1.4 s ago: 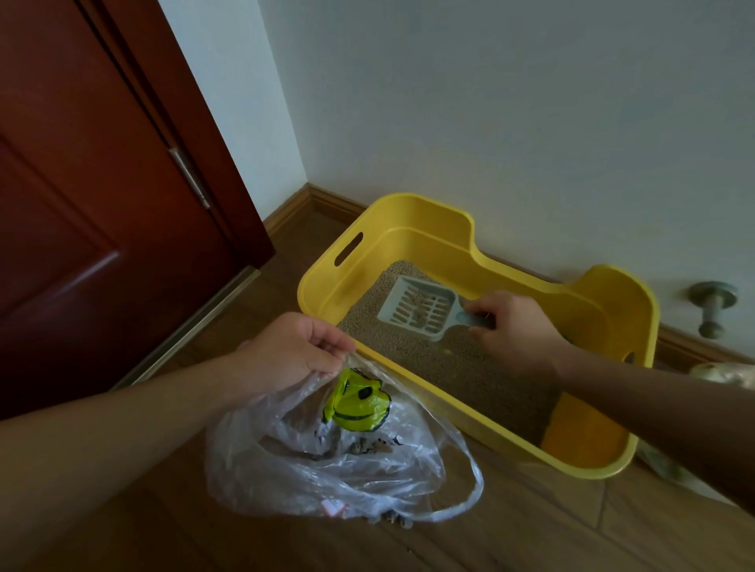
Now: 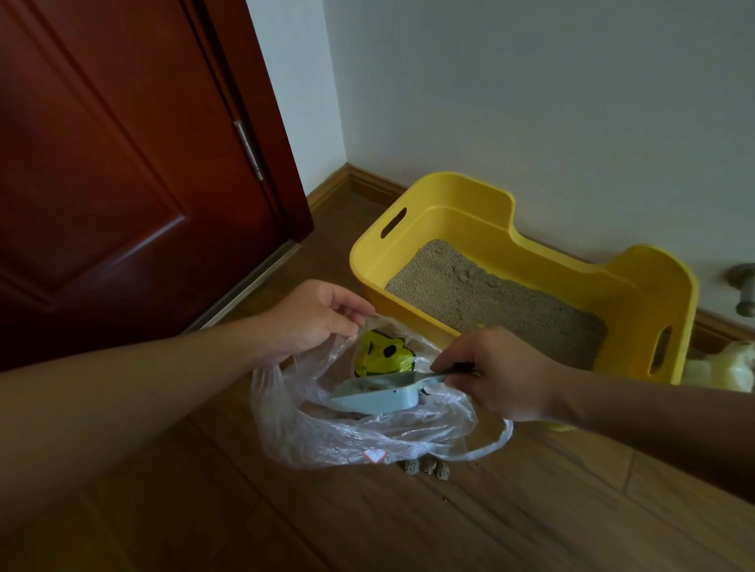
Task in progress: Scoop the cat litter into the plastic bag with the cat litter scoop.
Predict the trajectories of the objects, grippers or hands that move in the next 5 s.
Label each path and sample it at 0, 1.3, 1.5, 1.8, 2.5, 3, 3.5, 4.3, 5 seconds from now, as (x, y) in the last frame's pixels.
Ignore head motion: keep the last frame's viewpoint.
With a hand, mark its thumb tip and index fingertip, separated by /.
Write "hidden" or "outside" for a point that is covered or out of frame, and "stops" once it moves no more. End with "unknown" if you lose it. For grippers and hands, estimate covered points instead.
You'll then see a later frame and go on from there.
pale blue slotted litter scoop: (387, 390) (444, 325) (479, 314) (517, 311) (554, 307) (484, 279) (456, 264) (466, 265) (473, 292)
translucent plastic bag with yellow smiley: (360, 413) (373, 406) (381, 400) (387, 397) (394, 383) (393, 373) (388, 365) (396, 378) (381, 393)
left hand: (351, 334)/(371, 316) (362, 326)/(380, 313) (373, 325)/(391, 309) (382, 319)/(400, 301) (406, 301)/(419, 285) (401, 296)/(417, 280) (403, 297)/(416, 286) (408, 298)/(420, 286) (376, 319)/(392, 305)
right hand: (444, 373)/(427, 373) (513, 339)/(497, 319) (547, 326)/(528, 311) (589, 321)/(563, 310) (586, 309)/(593, 315) (513, 281)/(512, 286) (484, 274)/(473, 271) (510, 279)/(496, 274) (540, 301)/(519, 287)

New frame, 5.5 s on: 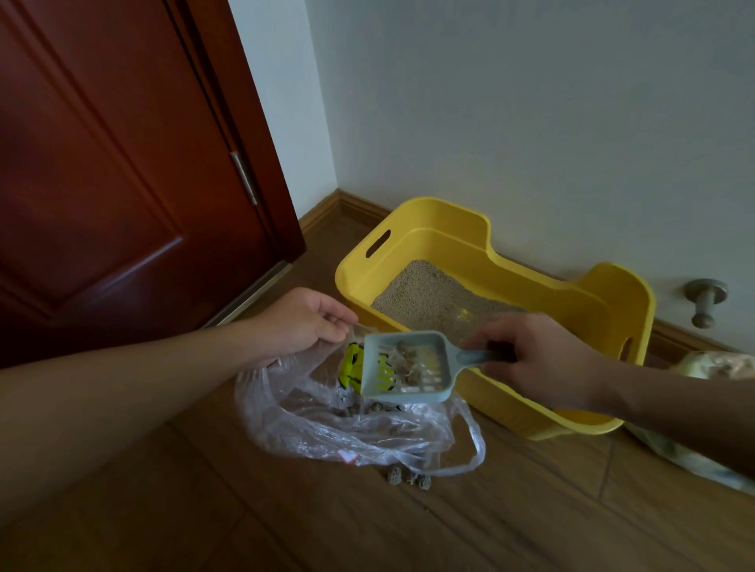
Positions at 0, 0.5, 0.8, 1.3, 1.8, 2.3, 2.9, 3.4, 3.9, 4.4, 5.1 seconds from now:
pale blue slotted litter scoop: (415, 366) (368, 394) (361, 382) (360, 376) (379, 369) (389, 372) (381, 373) (390, 356) (427, 315) (448, 288) (437, 284)
translucent plastic bag with yellow smiley: (340, 410) (334, 412) (327, 411) (329, 412) (335, 411) (343, 415) (336, 415) (341, 409) (353, 403) (361, 402) (360, 396)
left hand: (342, 337)/(357, 321) (336, 333)/(350, 316) (330, 331)/(344, 313) (328, 329)/(344, 312) (326, 315)/(341, 312) (335, 324)/(349, 321) (340, 330)/(349, 319) (335, 327)/(346, 319) (346, 325)/(355, 316) (359, 321)/(367, 313) (360, 324)/(370, 310)
right hand: (482, 366)/(462, 356) (422, 371)/(406, 373) (416, 359)/(396, 367) (413, 351)/(392, 360) (441, 355)/(433, 365) (455, 356)/(441, 365) (439, 357)/(428, 369) (456, 347)/(444, 355) (490, 328)/(488, 329) (492, 309)/(485, 296) (467, 307)/(465, 304)

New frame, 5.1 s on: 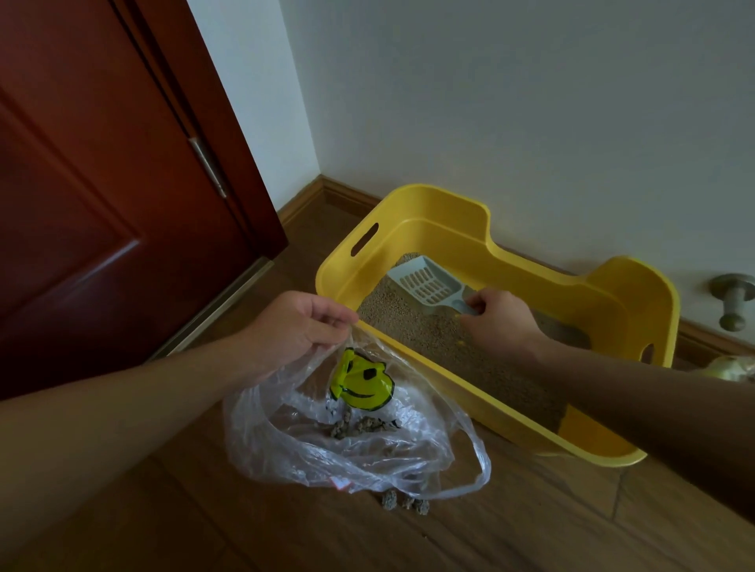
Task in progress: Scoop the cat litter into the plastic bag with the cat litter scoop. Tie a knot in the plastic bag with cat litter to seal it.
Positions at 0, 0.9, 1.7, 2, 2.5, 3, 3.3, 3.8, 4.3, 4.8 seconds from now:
pale blue slotted litter scoop: (432, 285) (411, 306) (402, 295) stops
translucent plastic bag with yellow smiley: (346, 425) (342, 419) (313, 442) (289, 443) (275, 442) (279, 433) (294, 413) (332, 445) (358, 448) (353, 435)
left hand: (344, 340)/(356, 322) (341, 340)/(355, 317) (242, 390)/(271, 370) (210, 397)/(242, 385) (207, 390)/(226, 361) (200, 387)/(177, 399) (235, 362)/(236, 335) (379, 375)/(379, 312) (395, 336)/(394, 297) (382, 299)/(379, 287)
right hand: (467, 312)/(464, 308) (427, 315)/(433, 306) (391, 397)/(394, 359) (388, 399)/(396, 371) (379, 415)/(393, 417) (383, 379)/(397, 398) (383, 370)/(377, 355) (389, 359)/(372, 322) (392, 317)/(389, 308) (375, 330)/(390, 333)

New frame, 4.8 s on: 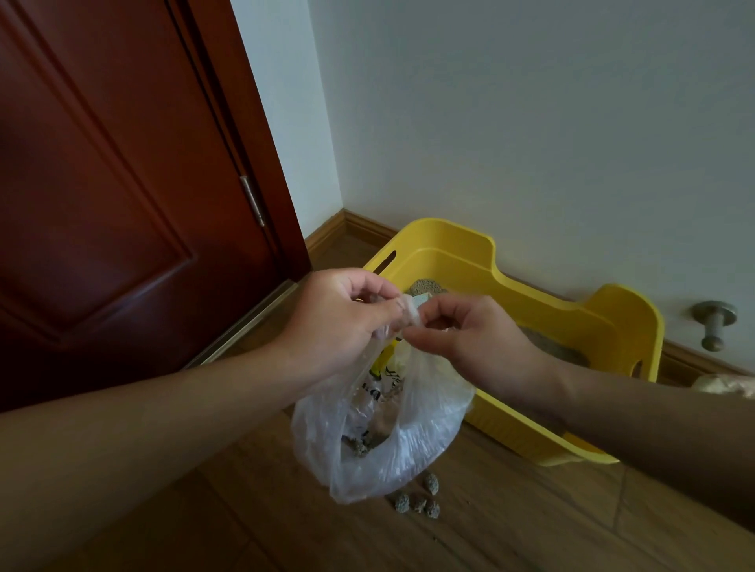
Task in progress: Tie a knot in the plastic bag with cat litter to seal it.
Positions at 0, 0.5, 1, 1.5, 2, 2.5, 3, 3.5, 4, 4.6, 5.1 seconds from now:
translucent plastic bag with yellow smiley: (381, 415) (388, 421) (392, 422) (396, 419) (403, 423) (405, 412) (397, 411) (400, 410) (402, 404) (400, 370) (401, 379)
left hand: (407, 306)/(405, 296) (424, 323)/(421, 295) (421, 328)/(410, 314) (416, 332)/(399, 329) (411, 352)/(392, 348) (418, 334)/(393, 338) (412, 345)/(394, 327) (420, 324)/(396, 323) (404, 315)/(400, 321) (328, 291)/(322, 307) (309, 327)/(304, 342)
right hand: (400, 330)/(411, 334) (398, 324)/(404, 334) (401, 320)/(397, 341) (417, 317)/(415, 324) (420, 315)/(424, 337) (413, 321)/(429, 354) (415, 337)/(433, 329) (406, 341)/(415, 344) (423, 321)/(426, 332) (471, 299)/(483, 314) (496, 330)/(505, 343)

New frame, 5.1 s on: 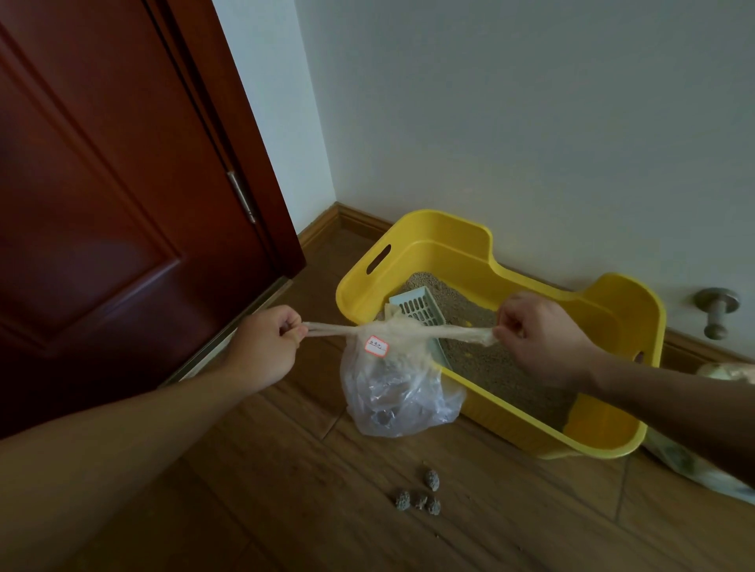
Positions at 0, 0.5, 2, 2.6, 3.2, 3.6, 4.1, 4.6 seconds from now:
translucent plastic bag with yellow smiley: (398, 377) (393, 369) (392, 389) (394, 393) (399, 388) (398, 327) hidden hidden
left hand: (303, 326)/(298, 342) (294, 313)/(290, 326) (365, 287)/(376, 301) (414, 327)/(413, 279) (412, 346)/(397, 286) (409, 354)/(373, 257) outside unknown
right hand: (495, 325)/(504, 338) (496, 317)/(503, 331) (444, 303)/(436, 307) (395, 310)/(389, 305) (408, 300)/(403, 278) (417, 252)/(406, 230) unknown

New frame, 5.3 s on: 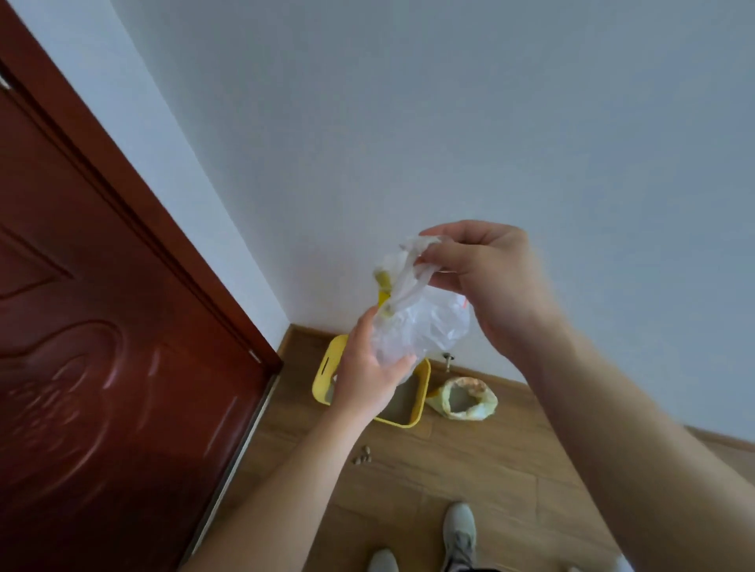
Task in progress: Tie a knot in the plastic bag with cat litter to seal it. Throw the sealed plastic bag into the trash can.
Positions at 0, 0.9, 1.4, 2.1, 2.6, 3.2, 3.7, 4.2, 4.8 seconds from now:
translucent plastic bag with yellow smiley: (419, 309) outside outside outside hidden hidden hidden hidden outside
left hand: (416, 353)/(389, 305) outside outside outside unknown
right hand: (425, 258)/(418, 245) outside outside unknown

